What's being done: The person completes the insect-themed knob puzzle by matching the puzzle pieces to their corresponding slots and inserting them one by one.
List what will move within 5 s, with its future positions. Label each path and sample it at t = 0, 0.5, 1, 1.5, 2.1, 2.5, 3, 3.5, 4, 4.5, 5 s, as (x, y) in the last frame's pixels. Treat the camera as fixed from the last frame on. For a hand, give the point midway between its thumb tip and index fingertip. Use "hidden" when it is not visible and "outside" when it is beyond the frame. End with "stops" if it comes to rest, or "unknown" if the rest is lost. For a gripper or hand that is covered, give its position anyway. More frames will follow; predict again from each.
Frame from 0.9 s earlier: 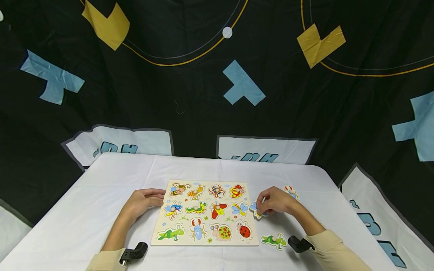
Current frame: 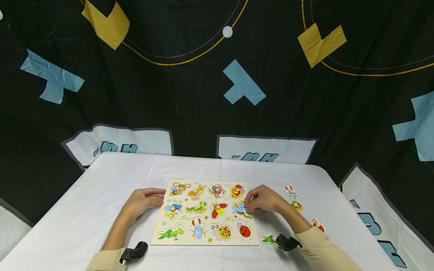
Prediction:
right hand: (241, 208) (237, 208) (235, 208) (234, 208) (234, 208) (235, 209) (242, 208) (251, 215) (257, 225) (263, 234) (266, 238)

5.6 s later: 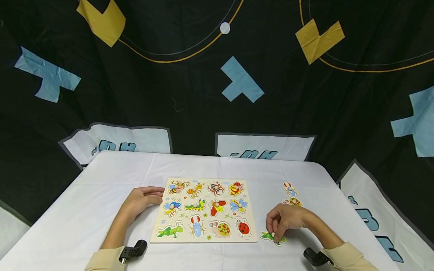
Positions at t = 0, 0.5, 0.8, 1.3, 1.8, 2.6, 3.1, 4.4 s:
green grasshopper puzzle piece: (273, 238) (273, 237) (271, 231) (263, 223) (252, 217) (223, 215) (208, 218) (170, 231)
right hand: (267, 235) (267, 234) (265, 229) (257, 220) (247, 215) (219, 214) (204, 215) (172, 226)

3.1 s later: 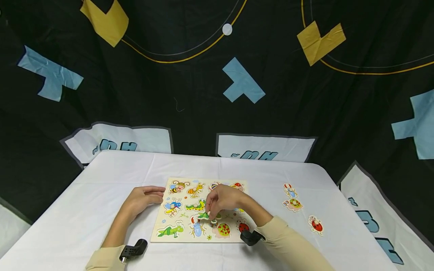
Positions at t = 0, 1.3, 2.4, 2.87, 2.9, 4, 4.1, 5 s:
green grasshopper puzzle piece: (208, 218) (171, 231) stops
right hand: (204, 215) (172, 226) (166, 228) (165, 229) (165, 229) (166, 229) (166, 228) (188, 211)

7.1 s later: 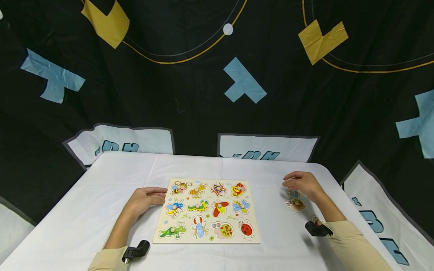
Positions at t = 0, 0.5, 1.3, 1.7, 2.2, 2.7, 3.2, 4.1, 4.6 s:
blue stag beetle puzzle piece with red pincers: (294, 193) (294, 193) (292, 191) (292, 191) (292, 191) (292, 190) (291, 189) (276, 190) (263, 192)
right hand: (278, 181) (285, 183) (286, 189) (286, 190) (286, 189) (287, 188) (286, 187) (270, 188) (256, 190)

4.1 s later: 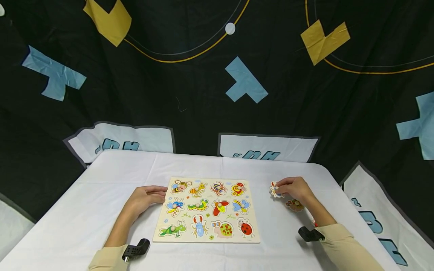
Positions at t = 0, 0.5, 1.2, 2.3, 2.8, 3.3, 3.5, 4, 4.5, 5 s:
blue stag beetle puzzle piece with red pincers: (276, 190) (263, 191) (247, 195) (222, 205) (213, 216) (205, 221) (202, 222) (199, 226) stops
right hand: (270, 188) (256, 190) (242, 192) (216, 203) (206, 211) (199, 217) (197, 219) (194, 223) stops

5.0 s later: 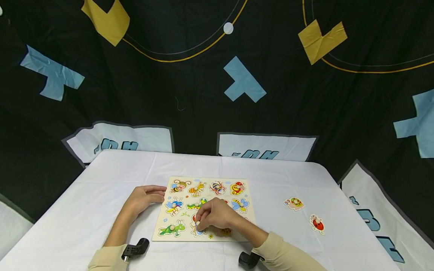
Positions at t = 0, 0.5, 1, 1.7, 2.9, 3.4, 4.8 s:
right hand: (193, 225) (193, 225) (193, 225) (196, 220) (227, 206) (243, 200) (277, 194)

